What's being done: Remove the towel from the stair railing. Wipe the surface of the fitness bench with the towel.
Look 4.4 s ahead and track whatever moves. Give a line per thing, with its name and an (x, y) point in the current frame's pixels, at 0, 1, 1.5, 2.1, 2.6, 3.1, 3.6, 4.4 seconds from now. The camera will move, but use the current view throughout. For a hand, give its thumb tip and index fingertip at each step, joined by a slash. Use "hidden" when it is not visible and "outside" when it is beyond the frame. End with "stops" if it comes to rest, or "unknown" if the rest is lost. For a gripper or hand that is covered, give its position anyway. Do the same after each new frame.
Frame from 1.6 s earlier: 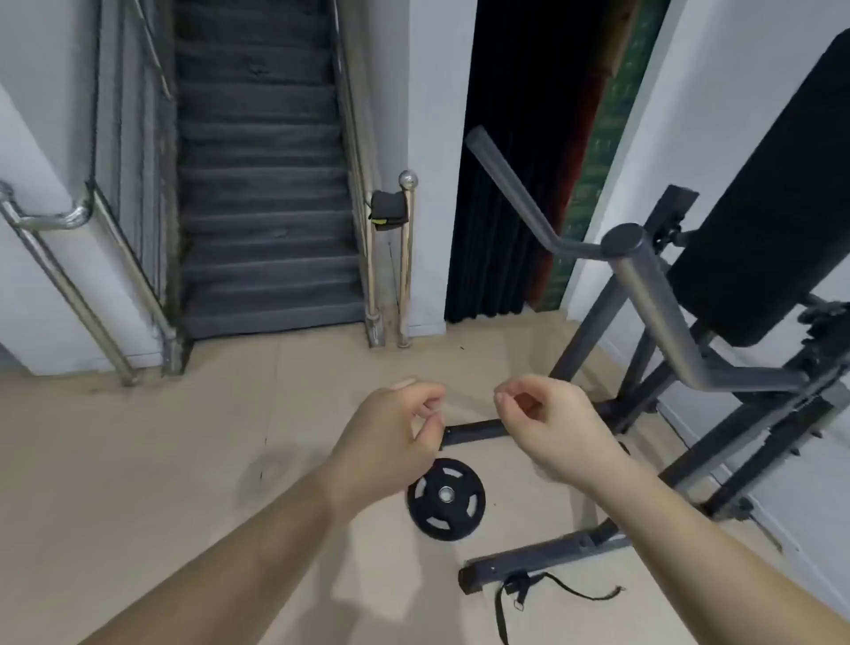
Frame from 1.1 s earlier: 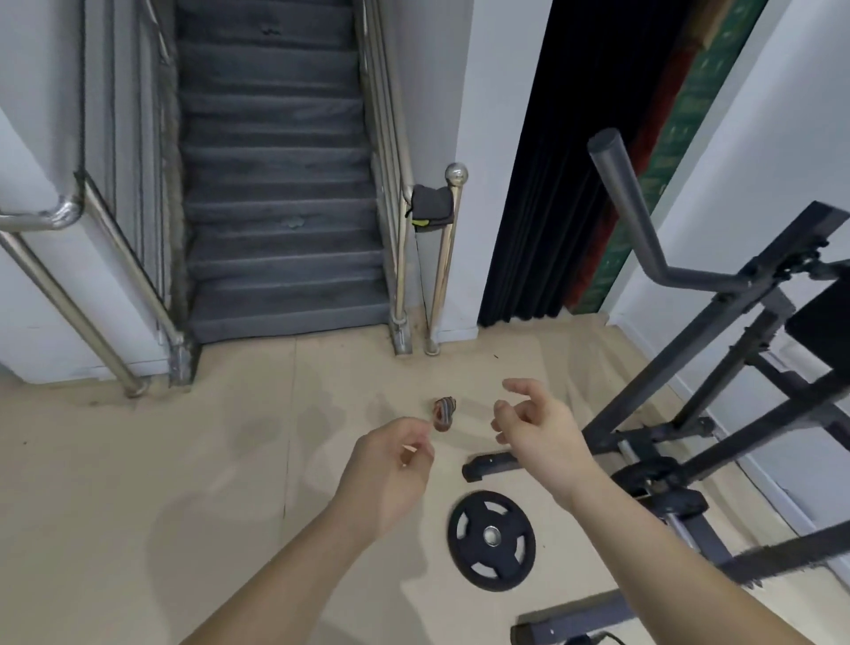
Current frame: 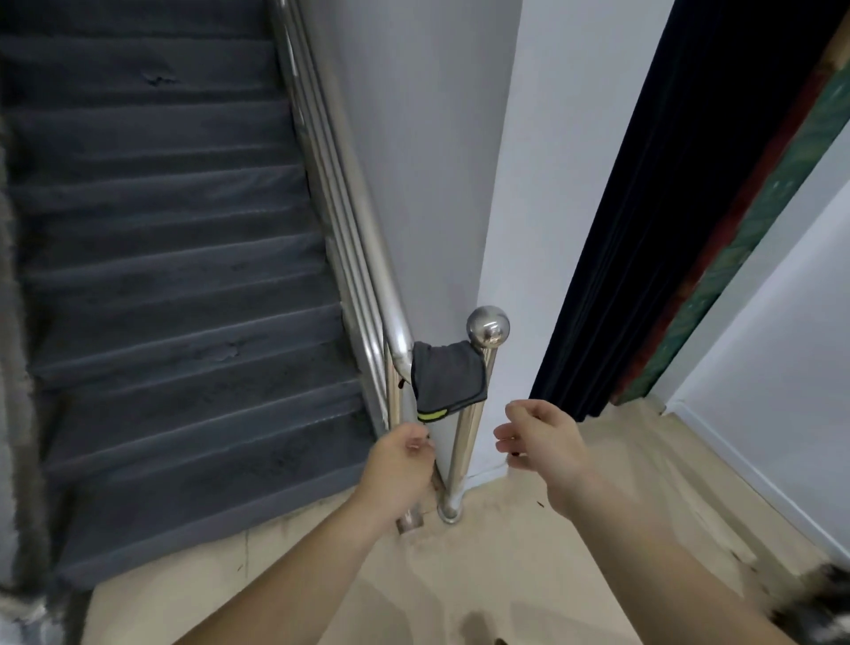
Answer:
gray towel with lime-green lining: (449, 379) (447, 370) (444, 306) (610, 629) hidden hidden hidden hidden
left hand: (426, 450)/(435, 442) (434, 347)/(429, 352) (444, 243)/(445, 250) (606, 568)/(619, 523) unknown
right hand: (511, 409)/(504, 414) (492, 368)/(485, 375) (485, 308)/(458, 333) (667, 592)/(659, 603) unknown

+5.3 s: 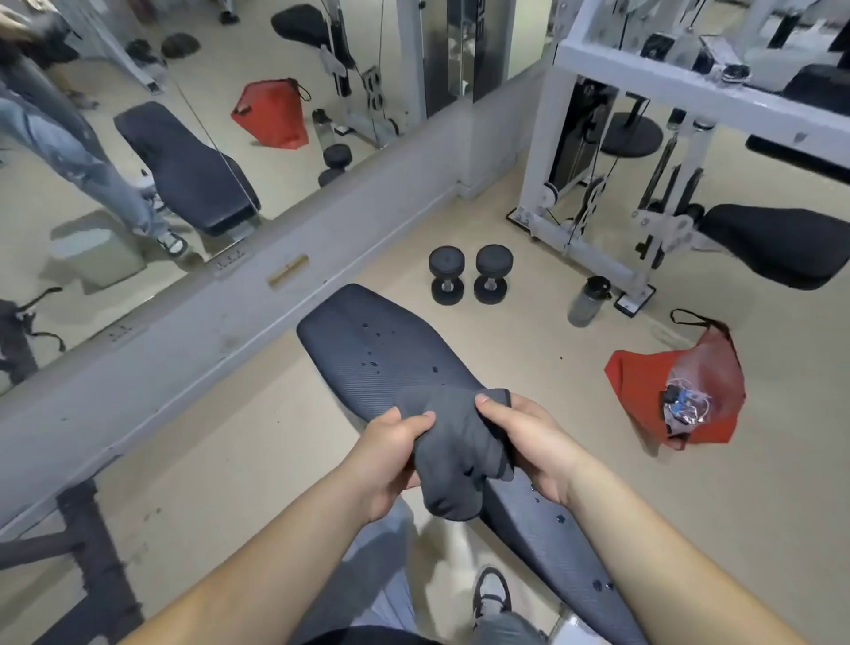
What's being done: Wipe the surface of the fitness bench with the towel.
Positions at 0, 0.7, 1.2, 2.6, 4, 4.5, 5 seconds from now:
gray towel with lime-green lining: (456, 446) (321, 341) (367, 356) (341, 371) (351, 318) (335, 373) (357, 374)
left hand: (435, 418)/(444, 409) (301, 339)/(309, 334) (360, 357)/(368, 332) (329, 383)/(317, 344) (313, 373)/(305, 343) (307, 370)/(313, 357) (321, 367)/(328, 352)
right hand: (477, 400)/(463, 404) (344, 314)/(345, 315) (384, 329)/(381, 327) (328, 374)/(336, 352) (333, 313)/(347, 298) (324, 379)/(326, 358) (341, 374)/(349, 353)

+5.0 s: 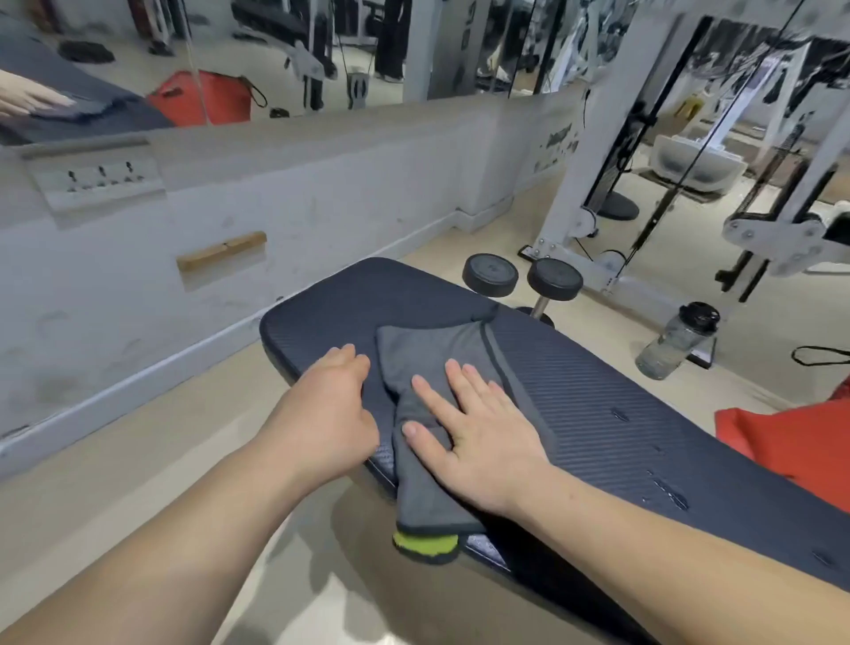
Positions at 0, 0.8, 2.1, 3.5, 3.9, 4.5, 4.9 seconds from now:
gray towel with lime-green lining: (449, 426) (575, 481) (660, 514) (682, 546) outside outside outside
left hand: (349, 404)/(360, 370) (460, 435)/(486, 395) (521, 482)/(543, 468) (789, 560)/(728, 468) outside outside outside
right hand: (410, 425)/(416, 372) (563, 479)/(539, 420) (634, 499)/(654, 441) outside outside outside outside

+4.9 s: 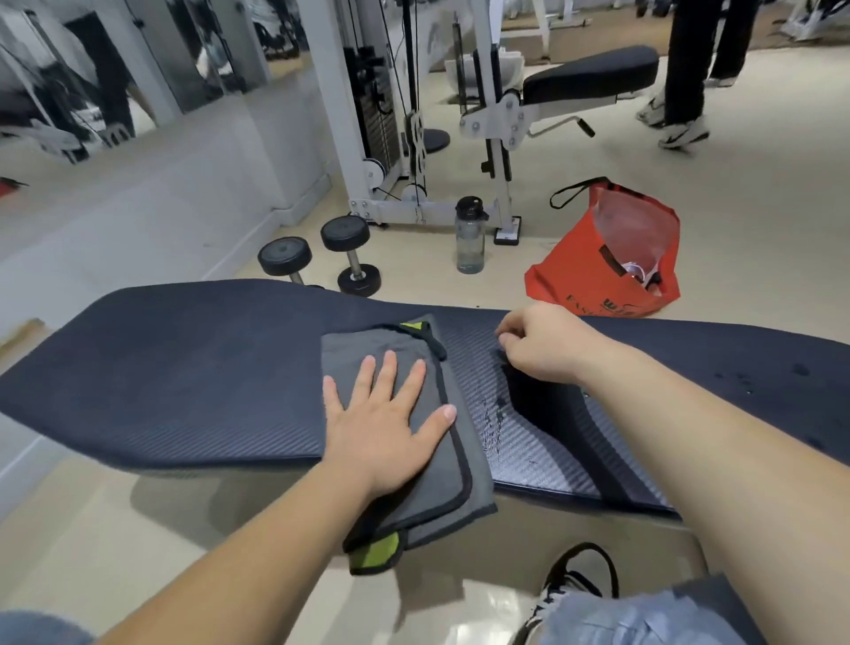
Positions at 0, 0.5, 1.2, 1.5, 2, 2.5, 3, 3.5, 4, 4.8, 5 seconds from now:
gray towel with lime-green lining: (398, 432) (450, 367) (496, 398) (492, 393) (516, 399) (588, 413) (661, 413) (674, 448) (791, 424) (804, 469) (841, 458)
left hand: (453, 408)/(422, 358) (494, 370)/(480, 316) (557, 409)/(521, 339) (534, 389)/(525, 343) (562, 388)/(546, 340) (642, 399)/(628, 350) (718, 413)/(707, 363) (632, 419)/(656, 405) (575, 429)/(584, 384) (588, 427)/(567, 428) (589, 428)/(570, 422)
right hand: (510, 335)/(499, 345) (599, 313)/(581, 314) (613, 332)/(587, 330) (608, 324)/(587, 323) (702, 343)/(673, 336) (724, 353)/(686, 339) (764, 362)/(727, 340) (673, 407)/(660, 385) (690, 368)/(741, 342) (696, 427)/(759, 397) (756, 388)/(817, 366)

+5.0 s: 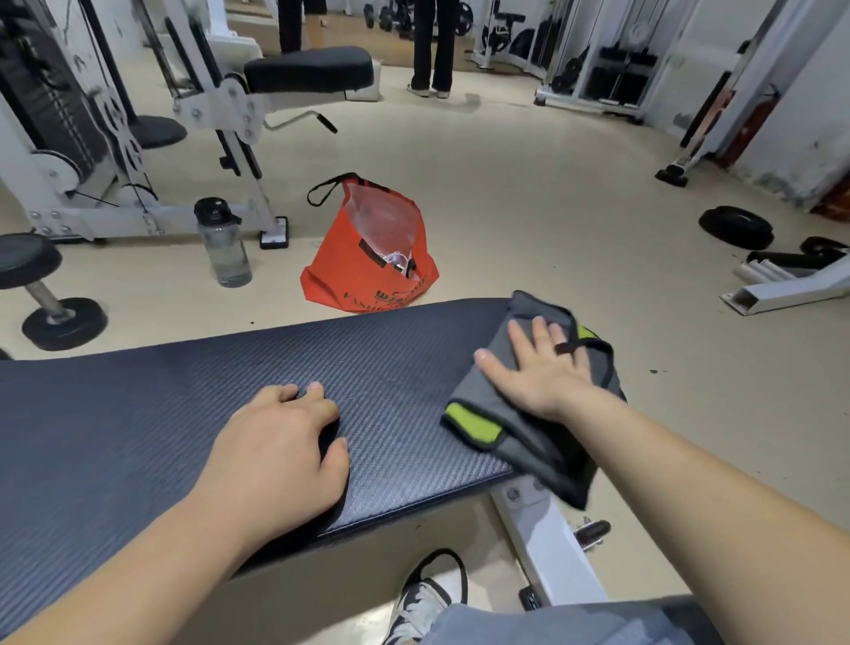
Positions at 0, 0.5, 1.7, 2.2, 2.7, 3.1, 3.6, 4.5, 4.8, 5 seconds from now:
gray towel with lime-green lining: (538, 392) (476, 410) (486, 363) (205, 465) (297, 389) (122, 411) outside outside (12, 504) outside
left hand: (342, 447)/(330, 443) (344, 445)/(336, 427) (319, 436)/(324, 389) (82, 454)/(124, 427) outside outside outside outside outside outside
right hand: (477, 354)/(514, 323) (402, 395)/(430, 346) (417, 325)/(455, 305) (101, 489)/(129, 411) (205, 353)/(255, 315) (6, 375)/(94, 350) outside outside outside outside

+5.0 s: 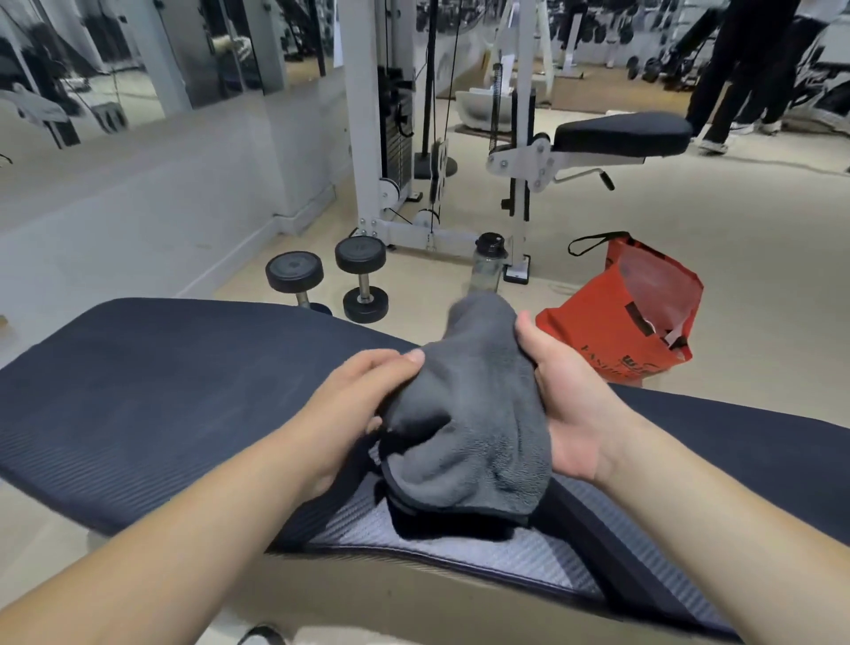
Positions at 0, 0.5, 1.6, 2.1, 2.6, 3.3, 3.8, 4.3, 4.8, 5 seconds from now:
gray towel with lime-green lining: (467, 419) (493, 470) (792, 514) outside (642, 460) (835, 541) (575, 424) (447, 376) (440, 376) (355, 347)
left hand: (426, 350)/(425, 366) (450, 398)/(424, 341) outside outside (710, 480)/(671, 405) outside (639, 422)/(605, 371) (480, 352)/(457, 360) (471, 355)/(461, 354) (376, 327)/(374, 330)
right hand: (509, 312)/(442, 362) (540, 387)/(544, 410) outside outside outside/(834, 458) outside (698, 395)/(676, 385) (520, 366)/(511, 373) (492, 348)/(490, 338) (400, 340)/(394, 341)

